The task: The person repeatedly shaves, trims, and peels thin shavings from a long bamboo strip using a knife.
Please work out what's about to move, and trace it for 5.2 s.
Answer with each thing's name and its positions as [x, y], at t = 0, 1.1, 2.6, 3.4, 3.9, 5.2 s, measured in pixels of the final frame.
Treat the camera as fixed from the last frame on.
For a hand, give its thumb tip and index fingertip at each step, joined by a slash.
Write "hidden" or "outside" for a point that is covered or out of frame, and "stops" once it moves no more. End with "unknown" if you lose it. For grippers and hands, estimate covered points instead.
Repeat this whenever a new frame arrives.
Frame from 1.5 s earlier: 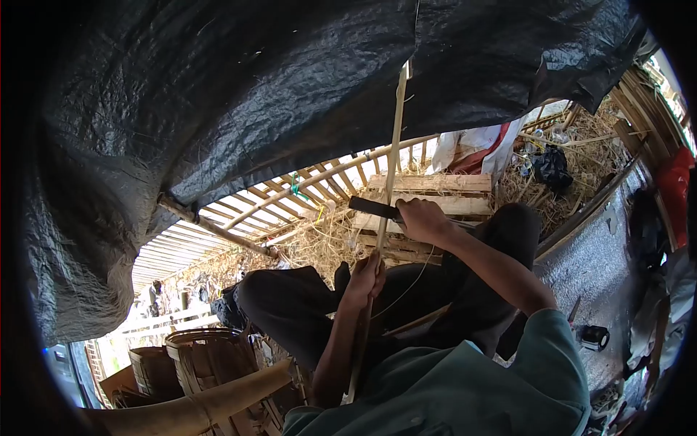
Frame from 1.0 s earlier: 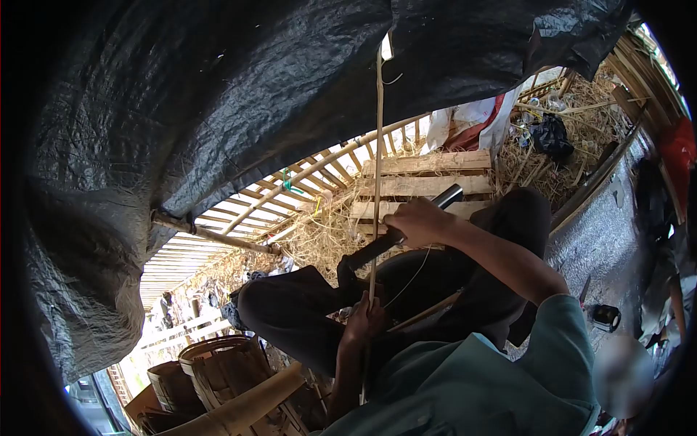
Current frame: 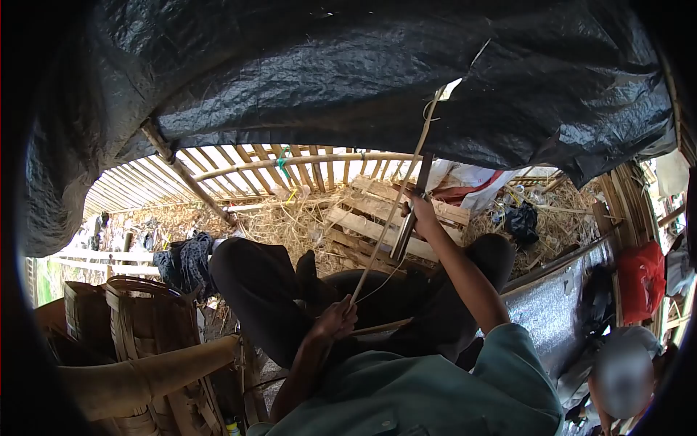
knife with metal handle: [415, 203] [434, 175] [434, 168] [431, 173] [434, 177] [431, 158]
right hand: [407, 188]/[404, 187] [421, 157]/[422, 164] [422, 152]/[422, 154] [425, 152]/[423, 155] [431, 154]/[428, 157] [419, 150]/[426, 145]

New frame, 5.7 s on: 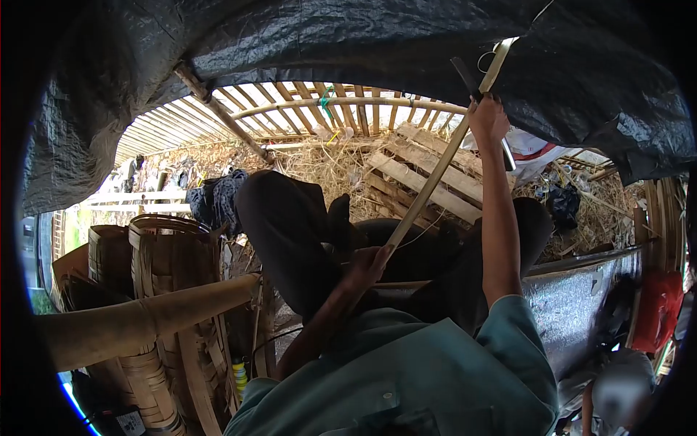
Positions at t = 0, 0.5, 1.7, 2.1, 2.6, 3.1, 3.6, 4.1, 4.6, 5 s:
long bamboo strip: [438, 172] [439, 173] [428, 191] [427, 196] stops
knife with metal handle: [486, 111] [488, 113] [497, 128] [446, 191] [359, 240] [358, 236] [370, 240] [379, 244] [365, 240] [367, 239]
right hand: [476, 103]/[483, 98] [481, 105]/[483, 99] [489, 104]/[492, 117] [441, 168]/[438, 171] [354, 247]/[362, 241] [350, 244]/[358, 239] [363, 243]/[368, 241] [369, 249]/[376, 249] [356, 244]/[366, 242] [359, 242]/[369, 242]

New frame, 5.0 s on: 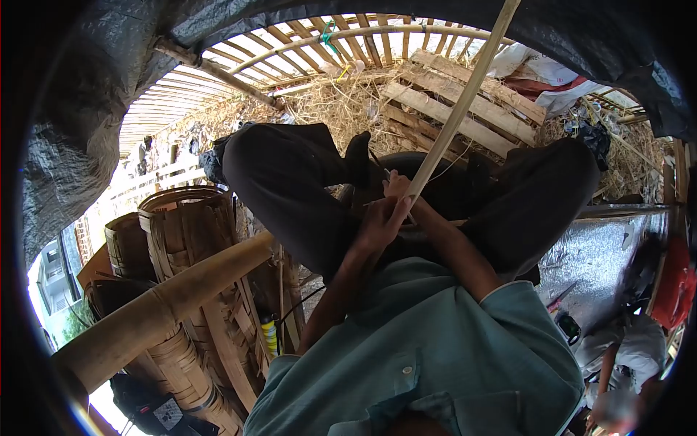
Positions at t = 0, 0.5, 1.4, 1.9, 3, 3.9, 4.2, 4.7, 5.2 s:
long bamboo strip: [449, 129] [447, 131] [448, 132] [448, 135] [438, 148] [431, 154] [430, 154] [436, 142] [441, 134]
knife with metal handle: [389, 177] [390, 180] [387, 179] [386, 177] [448, 139] [407, 224] [406, 238] [413, 228] [419, 225]
left hand: [404, 200]/[406, 211] [404, 200]/[404, 214] [406, 198]/[406, 214] [408, 198]/[406, 214] [388, 222]/[381, 222] [388, 247]/[386, 228] [383, 239]/[385, 224] [390, 228]/[388, 212] [389, 225]/[393, 215]
right hand: [381, 181]/[391, 180] [380, 184]/[391, 183] [380, 180]/[390, 178] [379, 176]/[384, 184] [459, 123]/[455, 131] [412, 245]/[421, 219] [402, 253]/[415, 227] [412, 244]/[427, 223] [416, 240]/[432, 216]

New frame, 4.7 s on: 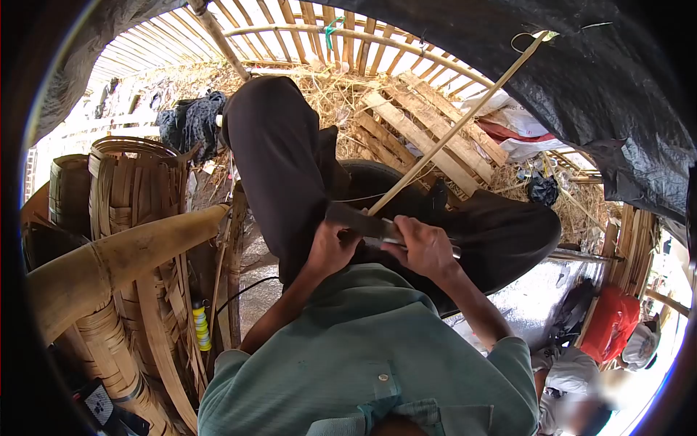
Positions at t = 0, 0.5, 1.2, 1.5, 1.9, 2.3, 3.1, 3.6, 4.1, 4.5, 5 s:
long bamboo strip: [429, 156] [431, 150] [437, 142] [441, 136] [443, 136] [436, 134] [444, 123] [443, 123] [447, 122] [446, 121] [454, 118]
knife with metal handle: [388, 230] [393, 228] [468, 153] [415, 201] [483, 127] [457, 147] [459, 164] [448, 163] [477, 127] [486, 116] [471, 142]
left hand: [365, 226]/[366, 210] [362, 223]/[366, 214] [372, 216]/[376, 201] [369, 213]/[375, 207] [374, 214]/[378, 209] [374, 212]/[377, 208] [383, 202]/[386, 186] [385, 189]/[389, 190] stops
right hand: [384, 246]/[402, 228] [387, 243]/[406, 222] [462, 162]/[477, 162] [413, 212]/[431, 195] [478, 141]/[492, 130] [453, 160]/[469, 144] [451, 174]/[470, 159] [441, 175]/[460, 165] [466, 142]/[480, 143] [482, 122]/[491, 125] [470, 148]/[481, 133]

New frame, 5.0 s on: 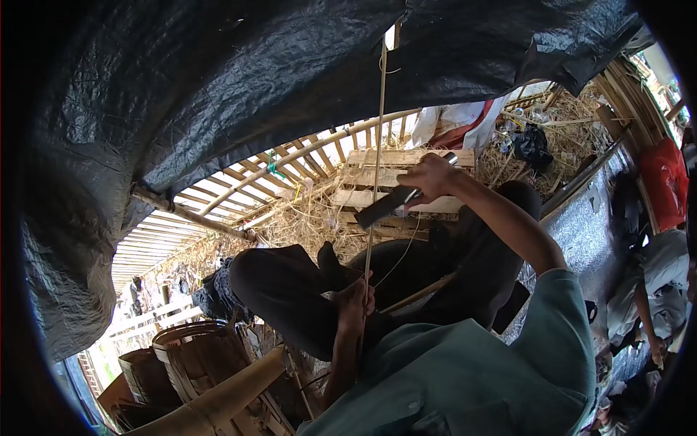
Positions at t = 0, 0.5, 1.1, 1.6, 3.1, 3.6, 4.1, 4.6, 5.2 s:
knife with metal handle: [403, 194] [402, 174] [394, 123] [401, 138] [412, 140] [408, 130] [404, 118] [427, 115] [426, 77]
left hand: [361, 280]/[370, 273] [360, 281]/[370, 275] [362, 282]/[370, 275] [368, 278]/[375, 272] [368, 272]/[377, 270] [366, 272]/[376, 269] [363, 285]/[376, 283] [364, 289]/[378, 287] [365, 286]/[380, 288]
right hand: [404, 200]/[407, 179] [401, 187]/[408, 167] [392, 133]/[402, 123] [404, 147]/[417, 135] [410, 145]/[419, 130] [405, 140]/[418, 124] [401, 130]/[416, 120] [419, 105]/[439, 106] [407, 71]/[413, 82]

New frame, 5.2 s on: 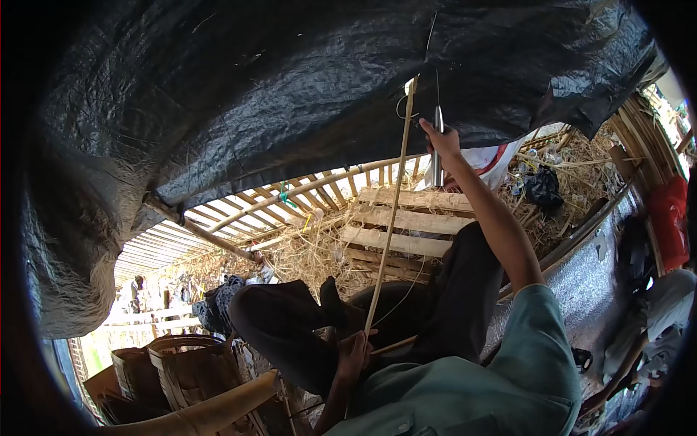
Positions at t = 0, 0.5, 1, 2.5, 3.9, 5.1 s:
long bamboo strip: [389, 233] [388, 237] [391, 236] [393, 240] [379, 250] [378, 240]
knife with metal handle: [439, 128] [434, 125] [442, 118] [420, 113] [390, 309] [397, 292]
right hand: [420, 121]/[426, 132] [418, 116]/[421, 122] [424, 112]/[425, 118] [417, 119]/[426, 118] [386, 325]/[400, 301] [397, 307]/[402, 285]

